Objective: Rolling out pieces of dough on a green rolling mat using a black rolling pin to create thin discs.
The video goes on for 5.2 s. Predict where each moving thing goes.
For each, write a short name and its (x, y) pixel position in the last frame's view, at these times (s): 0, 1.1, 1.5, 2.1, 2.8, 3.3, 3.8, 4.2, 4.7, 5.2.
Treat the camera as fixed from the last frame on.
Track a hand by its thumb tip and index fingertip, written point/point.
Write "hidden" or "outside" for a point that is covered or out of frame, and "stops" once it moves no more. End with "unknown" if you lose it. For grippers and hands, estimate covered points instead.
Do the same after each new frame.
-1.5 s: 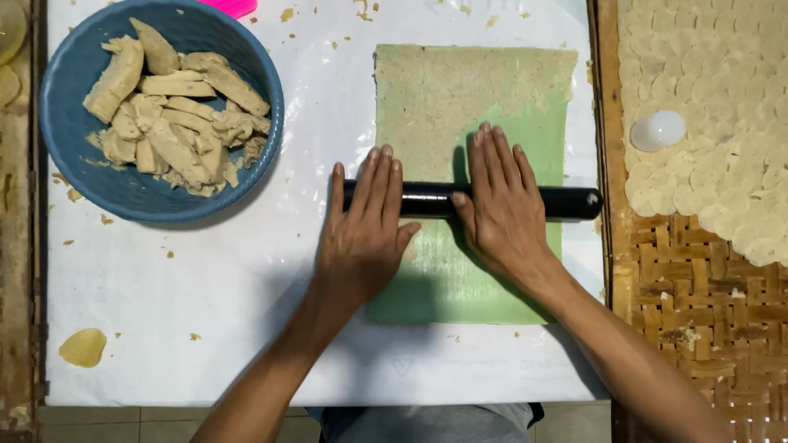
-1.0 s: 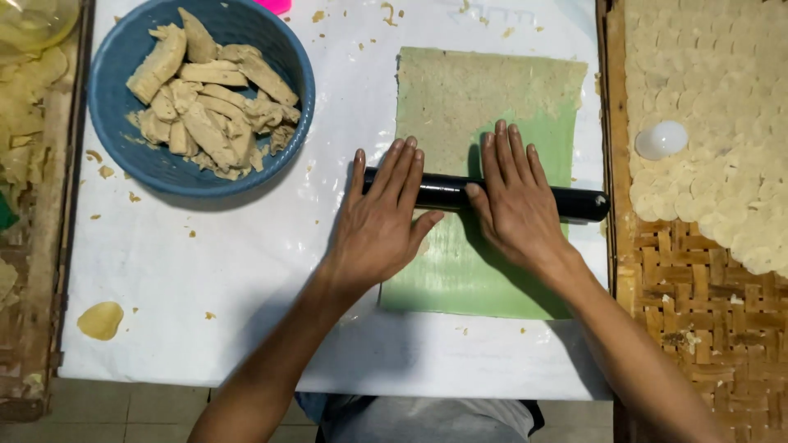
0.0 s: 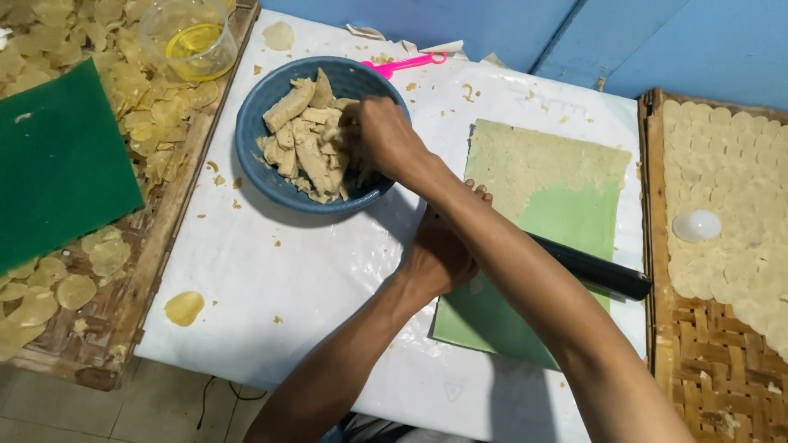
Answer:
black rolling pin: (544, 255) (542, 252) (522, 301) (515, 315) (513, 315) (513, 314) (516, 315) (516, 315) (510, 315) (515, 322)
small pinch of dough: hidden (396, 112) (582, 187) (560, 219) (562, 213) (567, 209) (570, 208) (558, 211) (552, 215) (564, 230)
left hand: (484, 231)/(476, 207) (493, 243)/(482, 220) (509, 301)/(491, 275) (514, 321)/(497, 295) (519, 322)/(497, 294) (521, 325)/(498, 295) (521, 323)/(497, 295) (521, 324)/(496, 296) (517, 325)/(495, 297) (518, 330)/(494, 301)
right hand: (347, 133)/(350, 132) (383, 112)/(381, 105) (548, 183)/(549, 163) (530, 214)/(536, 205) (531, 212)/(525, 205) (535, 215)/(544, 209) (538, 210)/(537, 202) (531, 213)/(536, 207) (529, 214)/(533, 225) (524, 224)/(545, 205)

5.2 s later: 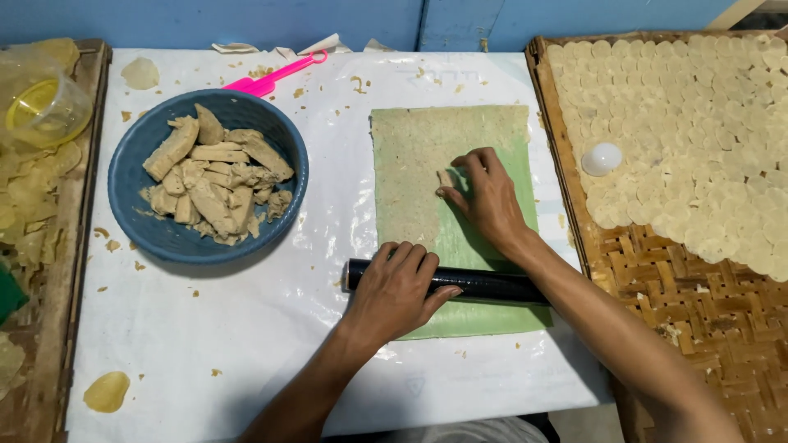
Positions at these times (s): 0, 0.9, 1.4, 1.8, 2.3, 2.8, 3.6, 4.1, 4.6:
black rolling pin: (453, 282) (460, 289) (458, 283) (429, 221) (429, 215) (430, 203) (430, 223) (443, 251) (452, 269)
green rolling mat: (457, 219) (457, 219) (455, 249) (450, 261) stops
small pinch of dough: (445, 180) (450, 192) (437, 198) stops
left hand: (457, 288)/(430, 269) (454, 300)/(433, 272) (435, 300)/(434, 264) (416, 241)/(407, 209) (431, 208)/(403, 175) (430, 184)/(398, 147) (412, 194)/(381, 162) (441, 286)/(409, 237) (426, 290)/(414, 254)
right hand: (442, 188)/(455, 165) (463, 185)/(452, 176) (456, 132)/(462, 143) (444, 190)/(433, 162) (443, 172)/(441, 135) (447, 147)/(453, 113) (425, 182)/(431, 144) (455, 269)/(455, 222) (482, 275)/(470, 257)

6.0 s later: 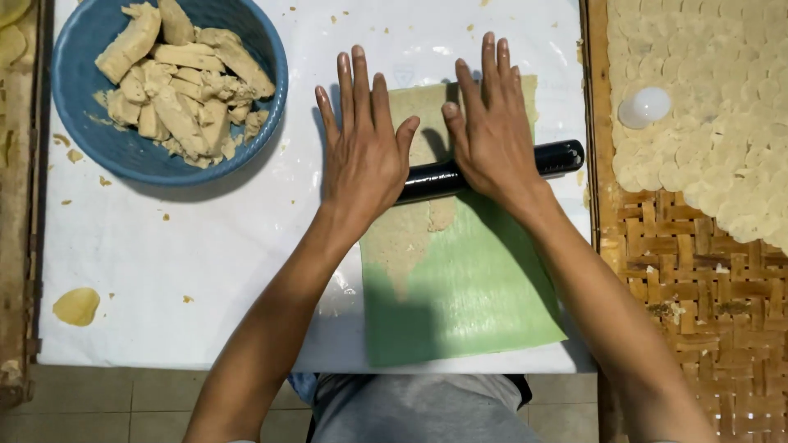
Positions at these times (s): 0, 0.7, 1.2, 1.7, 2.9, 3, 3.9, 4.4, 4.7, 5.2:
black rolling pin: (456, 176) (469, 255) (475, 270) (463, 219) (451, 222) (448, 189) (457, 176) (442, 142) (437, 144) (436, 151)
small pinch of dough: hidden hidden hidden hidden hidden hidden hidden (446, 167) (441, 205) (439, 210)
left hand: (417, 118)/(378, 77) (458, 304)/(426, 247) (427, 295)/(427, 256) (427, 214)/(389, 171) (385, 222)/(404, 195) (393, 197)/(395, 170) (387, 176)/(384, 164) (382, 178)/(375, 150) (384, 179)/(374, 150) (384, 182)/(376, 157)
right hand: (445, 105)/(460, 57) (478, 289)/(482, 237) (475, 273)/(475, 240) (437, 217)/(438, 166) (433, 353)/(432, 288) (412, 311)/(405, 265) (250, 112)/(265, 126) (462, 162)/(457, 148) (452, 204)/(447, 192) (472, 228)/(450, 190)

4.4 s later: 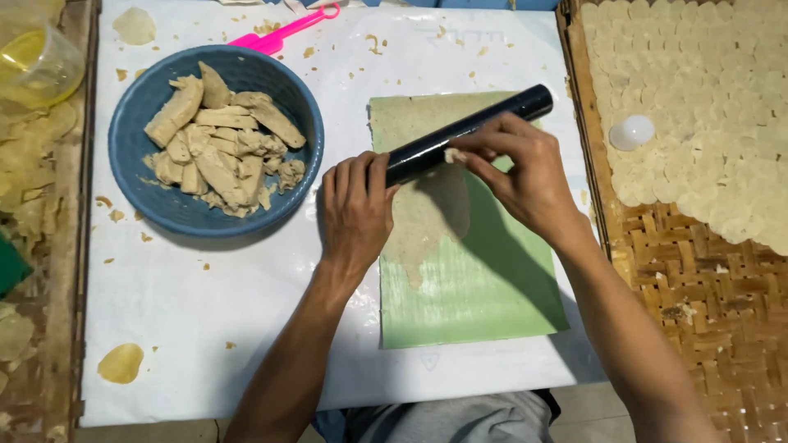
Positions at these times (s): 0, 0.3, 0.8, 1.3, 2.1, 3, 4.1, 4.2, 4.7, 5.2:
black rolling pin: (443, 145) (439, 147) (439, 153) (442, 151) (453, 180) (452, 209) (461, 234) (462, 249) (458, 191) (462, 187)
small pinch of dough: (452, 155) (448, 197) (448, 195) (448, 195) hidden hidden hidden hidden hidden hidden
left hand: (392, 182)/(385, 155) (394, 182)/(385, 156) (395, 185)/(387, 161) (387, 190)/(381, 160) (407, 194)/(399, 156) (427, 209)/(401, 162) (460, 292)/(414, 229) (467, 323)/(419, 255) (420, 200)/(406, 150) (422, 192)/(398, 141)
right hand: (463, 158)/(458, 146) (456, 201)/(451, 191) (477, 218)/(454, 185) (440, 374)/(408, 303) (430, 135)/(443, 103) (441, 206)/(439, 160) (459, 239)/(464, 193) (468, 268)/(473, 222) (368, 173)/(362, 128) (271, 130)/(273, 127)

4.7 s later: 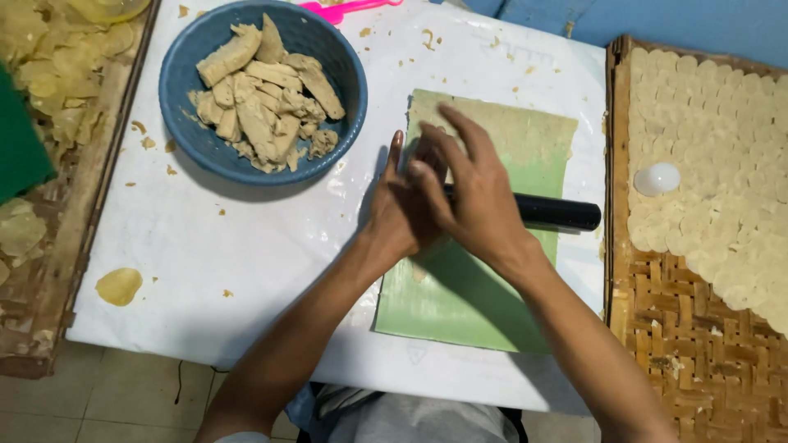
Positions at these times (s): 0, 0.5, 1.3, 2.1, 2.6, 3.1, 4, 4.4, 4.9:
black rolling pin: (490, 206) (495, 202) (497, 209) (490, 298) (497, 294) (478, 239) (475, 284) (479, 285) (480, 251)
small pinch of dough: hidden hidden (409, 143) (470, 242) (447, 246) hidden hidden hidden hidden
left hand: (450, 207)/(447, 155) (455, 199)/(442, 145) (462, 212)/(444, 153) (437, 309)/(449, 286) (445, 295)/(455, 274) (435, 248)/(444, 218) (438, 332)/(433, 276) (431, 301)/(437, 264) (453, 242)/(426, 197)
right hand: (416, 168)/(421, 124) (323, 108)/(326, 106) (415, 149)/(411, 127) (478, 248)/(477, 238) (454, 245)/(455, 237) (478, 209)/(481, 197) (473, 308)/(492, 260) (476, 311)/(492, 263) (464, 236)/(467, 197)

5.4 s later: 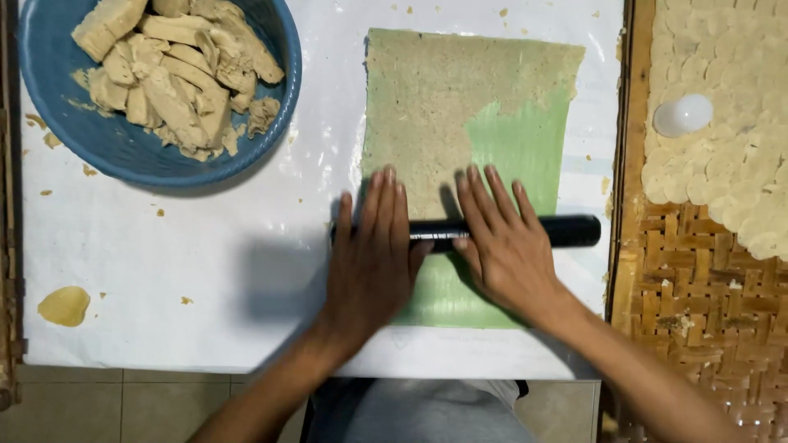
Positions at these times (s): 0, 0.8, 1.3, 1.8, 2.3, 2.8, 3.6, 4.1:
black rolling pin: (467, 234) (473, 271) (451, 120) stops
green rolling mat: (462, 180) (462, 180) (486, 137) stops
left hand: (431, 239)/(400, 186) (423, 289)/(417, 255) (393, 151)/(369, 112) (386, 146)/(380, 141) (380, 144)/(376, 129) (378, 142)/(374, 119) (380, 143)/(374, 112) (382, 147)/(374, 112)
right hand: (451, 239)/(462, 179) (463, 325)/(454, 300) (507, 269)/(507, 245) (249, 107)/(228, 71) (221, 21)/(231, 28) (237, 53)/(243, 41) (234, 52)/(232, 40) (243, 42)/(258, 64)

